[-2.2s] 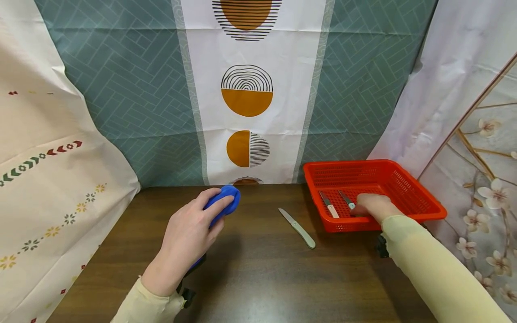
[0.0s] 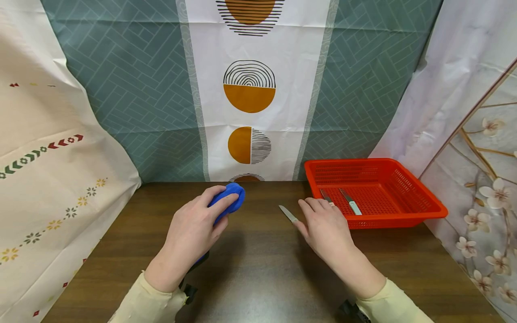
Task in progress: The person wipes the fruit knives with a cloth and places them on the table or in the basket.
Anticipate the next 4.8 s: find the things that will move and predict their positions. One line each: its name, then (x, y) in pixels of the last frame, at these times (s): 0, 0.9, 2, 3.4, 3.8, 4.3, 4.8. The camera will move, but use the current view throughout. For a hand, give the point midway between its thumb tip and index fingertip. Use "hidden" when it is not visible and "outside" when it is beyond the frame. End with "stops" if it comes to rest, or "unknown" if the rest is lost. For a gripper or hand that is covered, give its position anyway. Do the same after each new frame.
blue cloth: (229, 198) (230, 199) (232, 201) (231, 199) (232, 199) (244, 204) (252, 212)
green-handled fruit knife: (292, 219) (295, 220) (295, 223) (274, 211) (273, 212) (269, 215) (273, 221)
left hand: (230, 206) (231, 208) (232, 209) (232, 208) (232, 207) (245, 216) (253, 225)
right hand: (296, 213) (297, 232) (302, 234) (283, 226) (279, 226) (275, 230) (273, 231)

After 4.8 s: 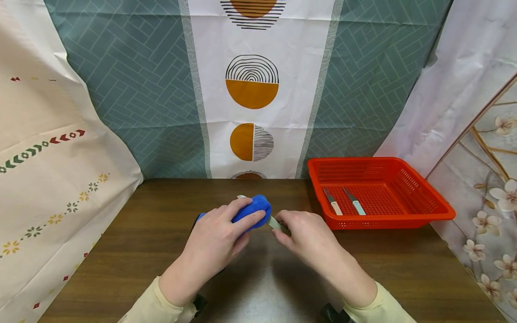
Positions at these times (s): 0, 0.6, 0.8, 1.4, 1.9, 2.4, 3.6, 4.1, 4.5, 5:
blue cloth: (253, 211) (251, 209) (247, 206) (237, 200) (227, 196) (232, 195) (252, 209) (241, 202) (231, 198) (224, 194)
left hand: (253, 224) (251, 222) (247, 218) (237, 210) (228, 204) (234, 206) (251, 222) (240, 213) (232, 207) (225, 202)

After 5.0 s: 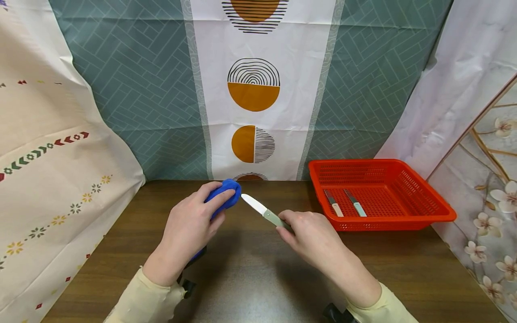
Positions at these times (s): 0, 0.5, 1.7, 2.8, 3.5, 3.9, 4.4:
blue cloth: (225, 195) (242, 201) (248, 206) (226, 197) stops
left hand: (226, 203) (241, 212) (246, 217) (227, 204) stops

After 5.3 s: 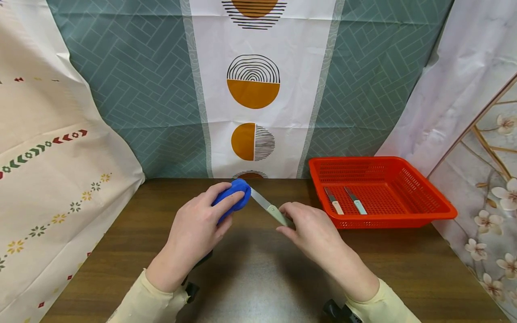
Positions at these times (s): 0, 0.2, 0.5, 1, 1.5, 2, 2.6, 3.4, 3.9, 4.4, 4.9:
blue cloth: (234, 196) (241, 199) (251, 206) (257, 212) (248, 204) (240, 200) (227, 194) (252, 206) (257, 212) (254, 210) (246, 204)
green-handled fruit knife: (273, 210) (272, 211) (273, 215) (276, 221) (270, 215) (269, 215) (269, 215) (272, 219) (276, 224) (273, 221) (268, 216)
left hand: (235, 205) (241, 210) (251, 217) (257, 224) (247, 215) (240, 210) (228, 201) (252, 219) (258, 225) (254, 222) (245, 214)

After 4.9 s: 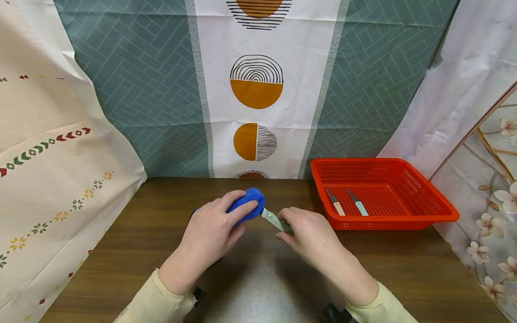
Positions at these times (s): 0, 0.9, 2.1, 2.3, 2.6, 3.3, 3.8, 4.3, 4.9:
blue cloth: (248, 204) (232, 195) (258, 211) (260, 212) (259, 212) (250, 205) (241, 200) (235, 197) (230, 193)
green-handled fruit knife: (271, 216) (270, 216) (276, 223) (279, 225) (278, 224) (270, 217) stops
left hand: (247, 213) (233, 204) (258, 223) (260, 225) (259, 224) (249, 215) (242, 209) (236, 205) (230, 200)

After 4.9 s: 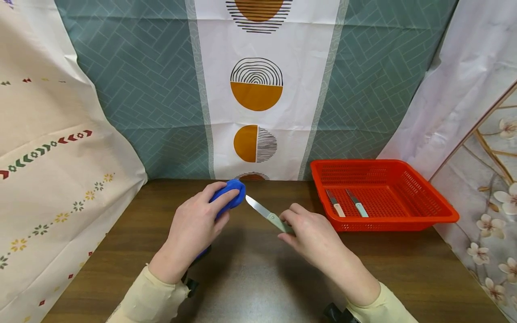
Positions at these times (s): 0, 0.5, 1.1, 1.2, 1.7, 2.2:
blue cloth: (230, 195) (233, 196) (234, 201) (236, 203) (239, 207) (239, 211)
green-handled fruit knife: (272, 217) (279, 213) (293, 207) (296, 206) (316, 199) (341, 192)
left hand: (231, 202) (234, 204) (235, 209) (236, 211) (239, 216) (239, 220)
right hand: (278, 233) (286, 226) (300, 218) (302, 217) (323, 210) (347, 208)

